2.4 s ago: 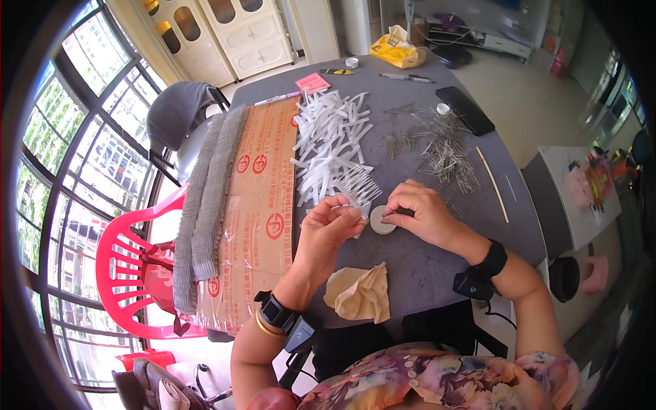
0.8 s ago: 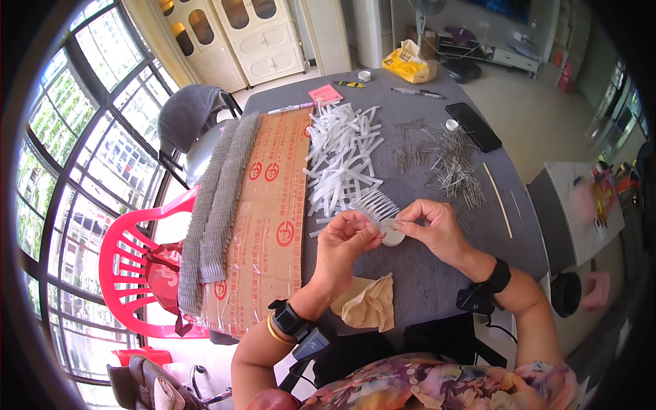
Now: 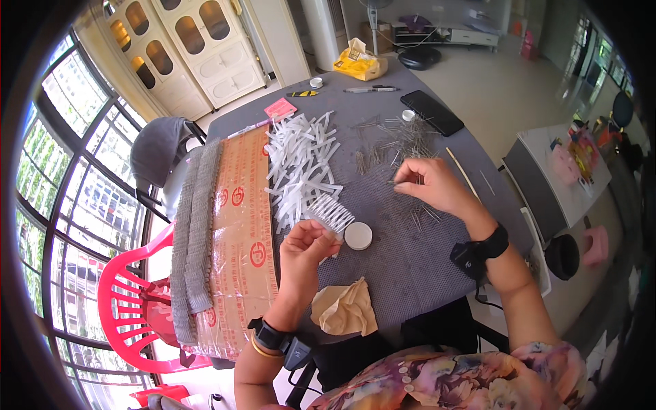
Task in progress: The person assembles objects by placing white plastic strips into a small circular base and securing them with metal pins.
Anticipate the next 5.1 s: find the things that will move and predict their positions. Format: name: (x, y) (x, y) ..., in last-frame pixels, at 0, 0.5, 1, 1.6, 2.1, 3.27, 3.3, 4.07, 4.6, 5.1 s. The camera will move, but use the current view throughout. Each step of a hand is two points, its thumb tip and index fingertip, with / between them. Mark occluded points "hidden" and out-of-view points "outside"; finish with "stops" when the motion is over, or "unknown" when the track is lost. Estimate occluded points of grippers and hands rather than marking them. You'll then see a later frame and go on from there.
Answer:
white plastic strip with row of metal pins: (328, 217) (330, 221) (335, 223) (332, 215) (331, 216) (335, 216) (334, 217) (337, 218) (343, 215) (336, 233)
thin metal pin: hidden hidden (383, 198) (364, 219) (357, 234) (355, 230) (355, 230) (356, 230) (360, 227) hidden
right hand: (398, 196)/(398, 183) (412, 197)/(414, 195) (391, 197)/(390, 192) (370, 215)/(373, 211) (364, 234)/(367, 226) (364, 230)/(369, 227) (364, 230)/(370, 227) (366, 229)/(370, 226) (368, 226)/(371, 227) (357, 238)/(361, 235)

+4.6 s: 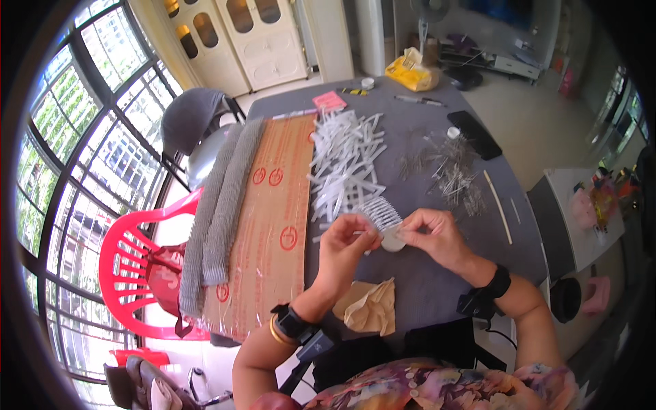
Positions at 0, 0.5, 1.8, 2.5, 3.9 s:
white plastic strip with row of metal pins: (380, 216) (370, 233) (376, 217) (382, 220) (409, 237)
left hand: (371, 230)/(368, 225) (364, 235)/(356, 231) (371, 231)/(366, 224) (372, 233)/(369, 225) (395, 250)/(401, 241)
right hand: (402, 231)/(404, 232) (389, 241)/(392, 239) (400, 233)/(405, 232) (397, 238)/(399, 226) (454, 198)/(409, 175)

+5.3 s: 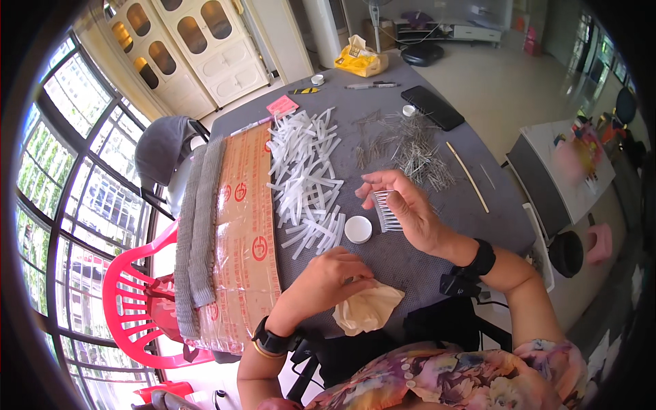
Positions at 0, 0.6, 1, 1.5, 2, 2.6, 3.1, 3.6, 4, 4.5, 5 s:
white plastic strip with row of metal pins: (386, 211) (365, 249) (367, 240) (380, 246) (209, 287) (208, 300) (209, 300) (207, 299) (209, 297) hidden hidden
left hand: (367, 282)/(369, 276) (345, 249)/(356, 243) (346, 249)/(363, 242) (360, 258)/(371, 251) (217, 295)/(220, 292) (202, 304)/(207, 303) (202, 307)/(208, 306) (211, 305)/(218, 305) (215, 302)/(206, 300) (227, 289)/(217, 283) (315, 234)/(319, 229)
right hand: (393, 192)/(367, 177) (372, 196)/(343, 215) (375, 188)/(345, 207) (388, 175)/(343, 193) (408, 161)/(376, 177) (398, 183)/(379, 190) (393, 193)/(378, 198) (392, 191)/(377, 192) (390, 194)/(376, 194) (398, 172)/(387, 169) (412, 213)/(405, 193)

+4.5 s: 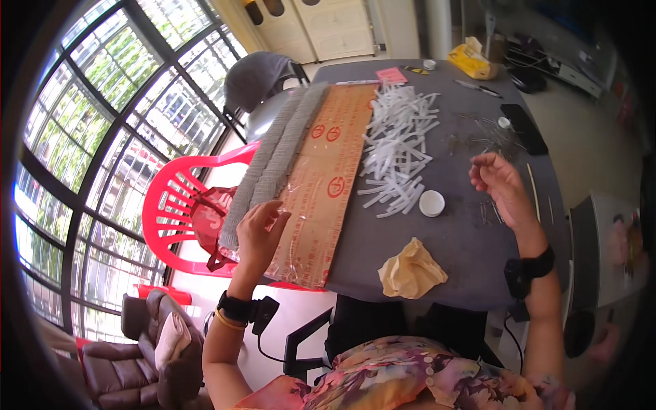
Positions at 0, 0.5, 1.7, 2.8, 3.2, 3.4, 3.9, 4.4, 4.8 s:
white plastic strip: hidden hidden (375, 153) (410, 190) stops
thin metal pin: hidden hidden hidden hidden hidden hidden (452, 199) (432, 200) (435, 196)
left hand: (290, 213)/(282, 203) (390, 195)/(395, 192) (375, 152)/(377, 143) (407, 186)/(419, 167) (407, 184)/(417, 164) (406, 183)/(416, 164) (406, 183)/(411, 168) (402, 180)/(403, 166) (403, 183)/(405, 173)
right hand: (483, 166)/(474, 160) (479, 211)/(479, 191) (476, 185)/(476, 183) (464, 188)/(463, 186) (472, 182)/(469, 172) (470, 182)/(469, 169) (460, 199)/(461, 195) (439, 199)/(445, 195) (439, 197)/(446, 192)

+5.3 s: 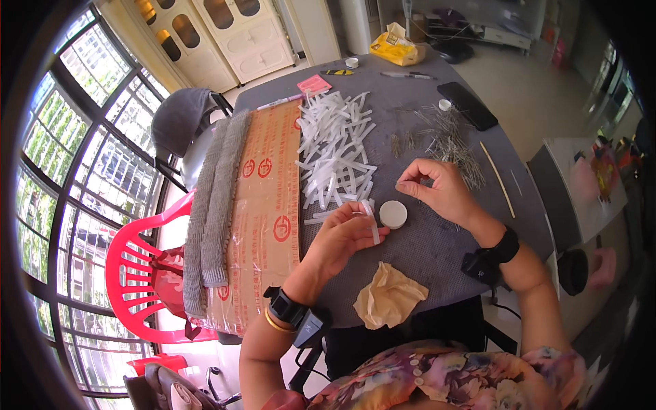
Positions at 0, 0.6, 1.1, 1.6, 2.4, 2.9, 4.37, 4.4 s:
thin metal pin: (396, 189) (396, 195) (395, 195) (395, 193) (386, 198) (384, 204) hidden hidden
right hand: (399, 183)/(405, 178) (403, 192)/(409, 186) (401, 192)/(408, 186) (402, 190)/(409, 186) (395, 194)/(399, 193) (390, 202)/(396, 200) (402, 191)/(407, 186) (402, 194)/(407, 188)

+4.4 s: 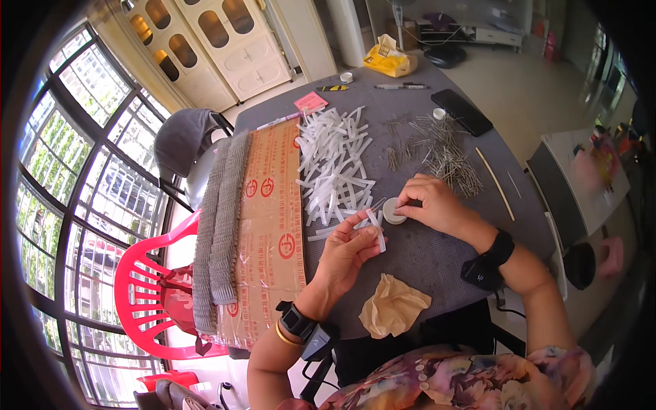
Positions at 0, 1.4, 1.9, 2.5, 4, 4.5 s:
thin metal pin: hidden hidden hidden (415, 184) (396, 204) (395, 210)
right hand: (401, 206)/(406, 200) (391, 218)/(394, 211) (453, 156)/(455, 150) (432, 201)/(427, 191) (400, 201)/(402, 197) (401, 206)/(407, 202)

